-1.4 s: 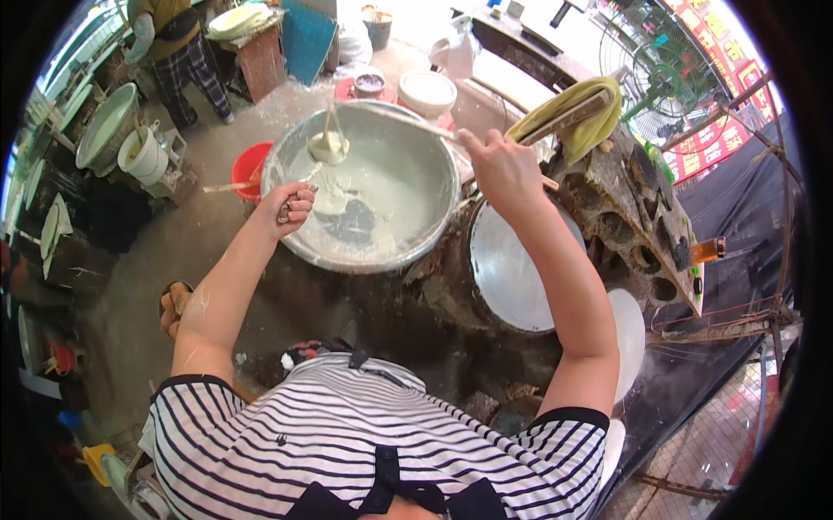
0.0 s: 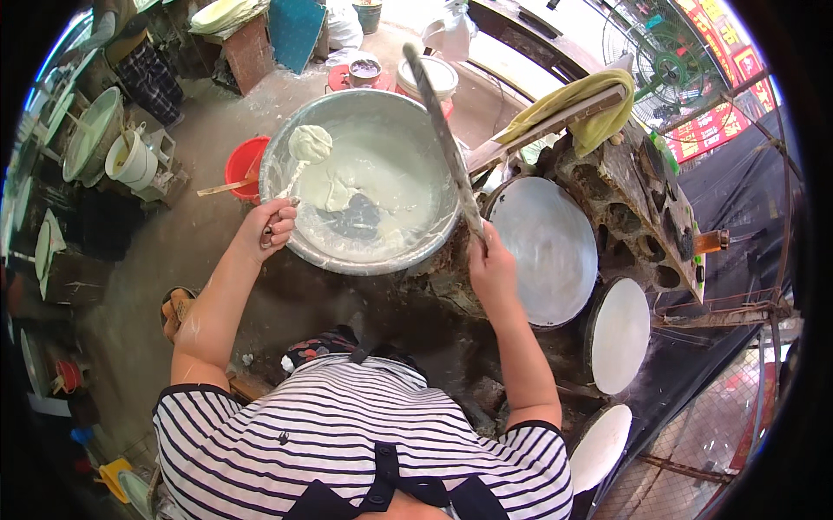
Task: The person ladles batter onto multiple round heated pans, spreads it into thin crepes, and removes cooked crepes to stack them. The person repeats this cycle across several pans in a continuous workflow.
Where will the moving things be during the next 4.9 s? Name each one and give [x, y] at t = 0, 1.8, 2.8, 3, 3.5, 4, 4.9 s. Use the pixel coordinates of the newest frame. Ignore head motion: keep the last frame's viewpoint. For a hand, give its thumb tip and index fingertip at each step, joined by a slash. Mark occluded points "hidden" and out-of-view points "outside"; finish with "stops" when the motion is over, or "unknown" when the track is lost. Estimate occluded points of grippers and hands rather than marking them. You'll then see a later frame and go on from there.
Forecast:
metal ladle: [301, 166] [577, 255] [564, 187] [552, 184] [444, 134] [398, 168] [405, 187]
long flat spreader stick: [449, 149] [557, 309] [570, 274] [574, 271] [556, 253] [549, 242] [562, 246]
left hand: [289, 199]/[283, 209] [531, 277]/[544, 258] [535, 248]/[531, 243] [526, 238]/[522, 236] [432, 174]/[437, 178] [391, 203]/[391, 212] [399, 226]/[401, 233]
right hand: [472, 241]/[474, 224] [531, 332]/[536, 324] [549, 310]/[552, 303] [551, 302]/[551, 297] [537, 292]/[538, 286] [544, 284]/[544, 277] [560, 281]/[558, 271]

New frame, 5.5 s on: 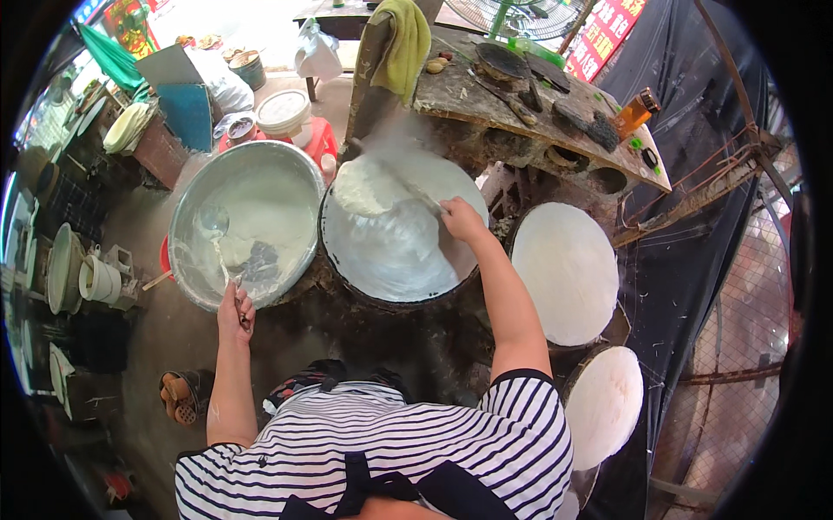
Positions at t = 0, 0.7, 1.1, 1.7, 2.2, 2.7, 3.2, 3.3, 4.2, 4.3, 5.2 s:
metal ladle: [220, 251] [206, 285] [213, 274] [203, 261] [214, 262] [221, 265] [222, 267] [224, 268] [230, 277] [227, 280] [219, 258]
long flat spreader stick: [414, 191] [393, 215] [403, 256] [326, 270] [320, 278] [340, 298] [390, 308] [423, 302] [451, 284] [442, 296] [455, 254]
left hand: [230, 283]/[237, 286] [221, 315]/[225, 320] [220, 303]/[225, 309] [210, 292]/[211, 297] [220, 290]/[223, 294] [224, 288]/[227, 294] [228, 288]/[233, 294] [229, 289]/[234, 295] [234, 299]/[239, 305] [233, 301]/[237, 308] [223, 292]/[227, 297]
right hand: [443, 217]/[438, 211] [454, 222]/[442, 221] [431, 302]/[435, 298] [314, 295]/[302, 301] [319, 304]/[311, 314] [345, 322]/[336, 336] [390, 329]/[386, 342] [416, 325]/[407, 342] [451, 303]/[452, 315] [452, 316]/[455, 326] [450, 297]/[458, 279]

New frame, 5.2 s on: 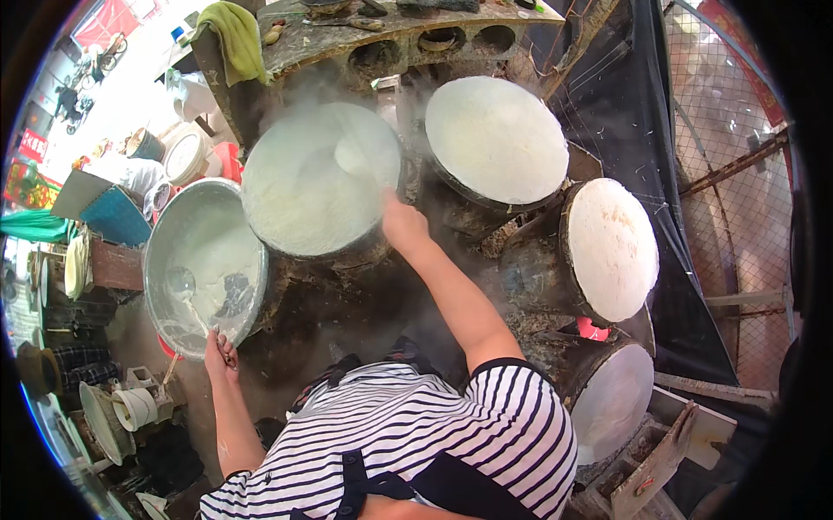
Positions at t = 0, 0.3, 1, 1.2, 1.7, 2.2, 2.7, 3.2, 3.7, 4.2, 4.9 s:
metal ladle: [191, 305] [192, 286] [253, 185] [271, 175] [261, 204] [165, 220] [161, 248] [188, 261] [202, 274] [212, 290] [213, 308]
long flat spreader stick: [377, 175] [365, 197] [365, 196] [382, 247] [295, 239] [339, 236] [339, 224] [185, 289] [222, 281] [226, 289] [228, 307]
thin round cooked crepe: [613, 250] [613, 250] [613, 250] [613, 250] [613, 250] [613, 250] [613, 250] [613, 250] [613, 250] [593, 252] [602, 246]
left hand: [211, 332]/[216, 334] [210, 322]/[216, 323] [261, 241]/[257, 236] [273, 225]/[262, 208] [273, 244]/[275, 248] [152, 245]/[150, 260] [160, 284]/[170, 283] [190, 289]/[205, 280] [198, 289]/[204, 282] [205, 302]/[210, 298] [209, 308]/[210, 312]
right hand: [395, 215]/[394, 196] [379, 230]/[380, 205] [376, 223]/[369, 201] [376, 272]/[387, 252] [289, 262]/[294, 245] [355, 273]/[358, 251] [349, 268]/[355, 248] [227, 319]/[228, 296] [626, 260]/[633, 258] [649, 253]/[649, 252] [650, 238]/[656, 226]

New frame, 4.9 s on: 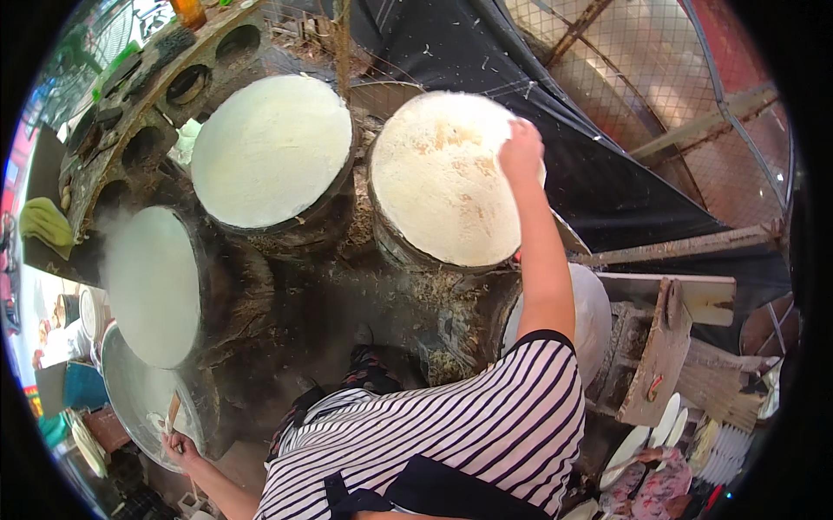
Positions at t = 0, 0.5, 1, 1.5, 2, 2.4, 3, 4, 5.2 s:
metal ladle: [163, 429] [166, 453] [162, 437] [148, 407] [146, 410] [200, 511] [148, 413] [162, 402] hidden
long flat spreader stick: [172, 422] [174, 443] [166, 427] [159, 404] [157, 408] [206, 509] [156, 411] [177, 388] hidden
thin round cooked crepe: [452, 179] [436, 192] [479, 213] [513, 403] outside outside outside stops
left hand: [160, 431]/[162, 434] [165, 457]/[165, 452] [158, 443]/[157, 435] [147, 407]/[149, 407] [157, 415]/[156, 406] [207, 515]/[205, 509] [149, 411]/[148, 412] [178, 413]/[183, 415] [90, 474]/[95, 478]
right hand: [506, 140]/[508, 123] [409, 125]/[401, 122] [508, 164]/[506, 159] [559, 443]/[563, 429] outside outside outside [194, 402]/[197, 397] [57, 430]/[58, 421]

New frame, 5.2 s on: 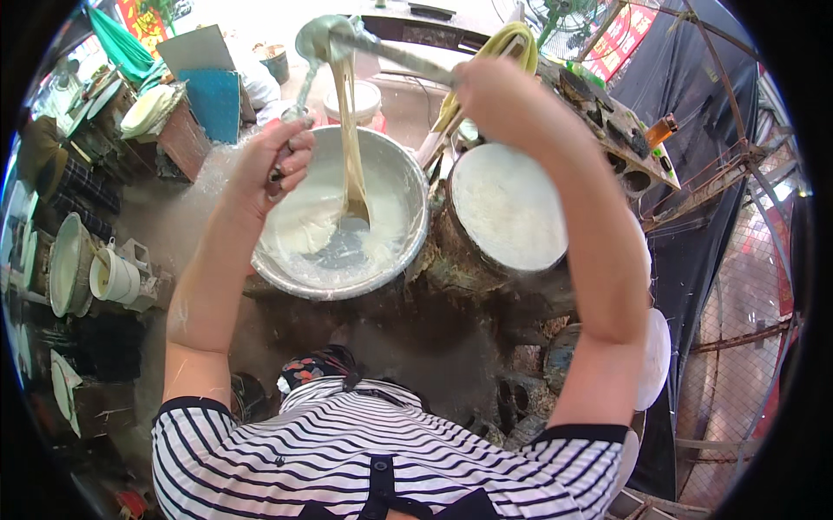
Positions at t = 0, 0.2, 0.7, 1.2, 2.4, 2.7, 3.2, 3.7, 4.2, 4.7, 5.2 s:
metal ladle: [310, 78] [261, 80] [274, 191] [237, 180] [280, 132] [507, 304] outside outside outside outside outside
long flat spreader stick: [410, 61] [358, 19] [344, 171] [320, 232] [373, 242] [502, 424] outside outside outside outside outside
left hand: [299, 125]/[297, 137] [266, 138]/[267, 149] [261, 220]/[254, 231] [206, 216]/[202, 229] [246, 166]/[252, 173] [427, 284]/[417, 296] outside outside outside outside outside
right hand: [462, 93]/[464, 99] [448, 42]/[447, 41] [417, 227]/[407, 205] [356, 267]/[354, 272] [371, 298]/[367, 303] [433, 435]/[440, 431] outside [411, 516]/[412, 516] outside outside outside

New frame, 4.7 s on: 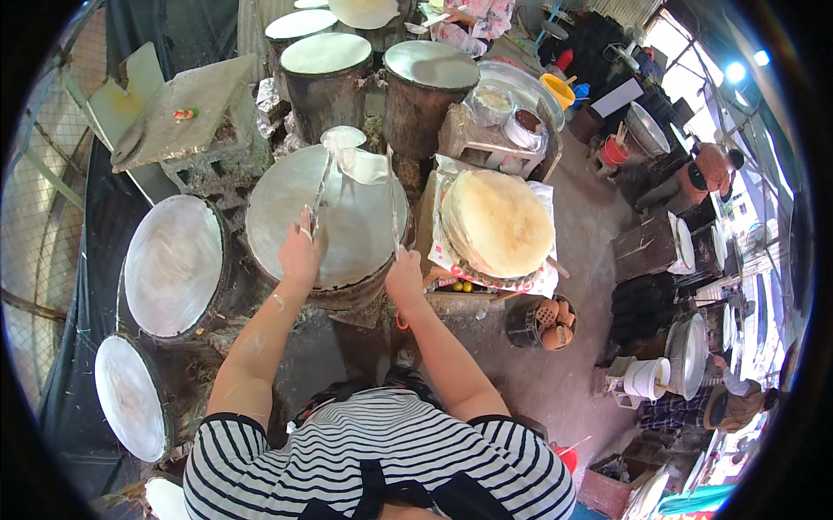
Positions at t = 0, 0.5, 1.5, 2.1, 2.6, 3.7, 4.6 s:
metal ladle: [325, 175] [295, 168] [247, 198] [229, 216] [224, 232] [203, 282] [190, 281]
long flat spreader stick: [394, 214] [361, 196] [361, 186] [331, 196] [330, 203] [324, 229] [276, 295]
left hand: [315, 240]/[307, 208] [306, 233]/[294, 216] [277, 256]/[276, 252] [272, 272]/[272, 270] [272, 283]/[274, 284] [254, 320]/[256, 324] [220, 335]/[222, 334]
right hand: [393, 263]/[393, 251] [375, 245]/[375, 238] [369, 226]/[369, 217] [353, 225]/[349, 216] [360, 219]/[352, 214] [382, 218]/[369, 210] [278, 319]/[272, 325]

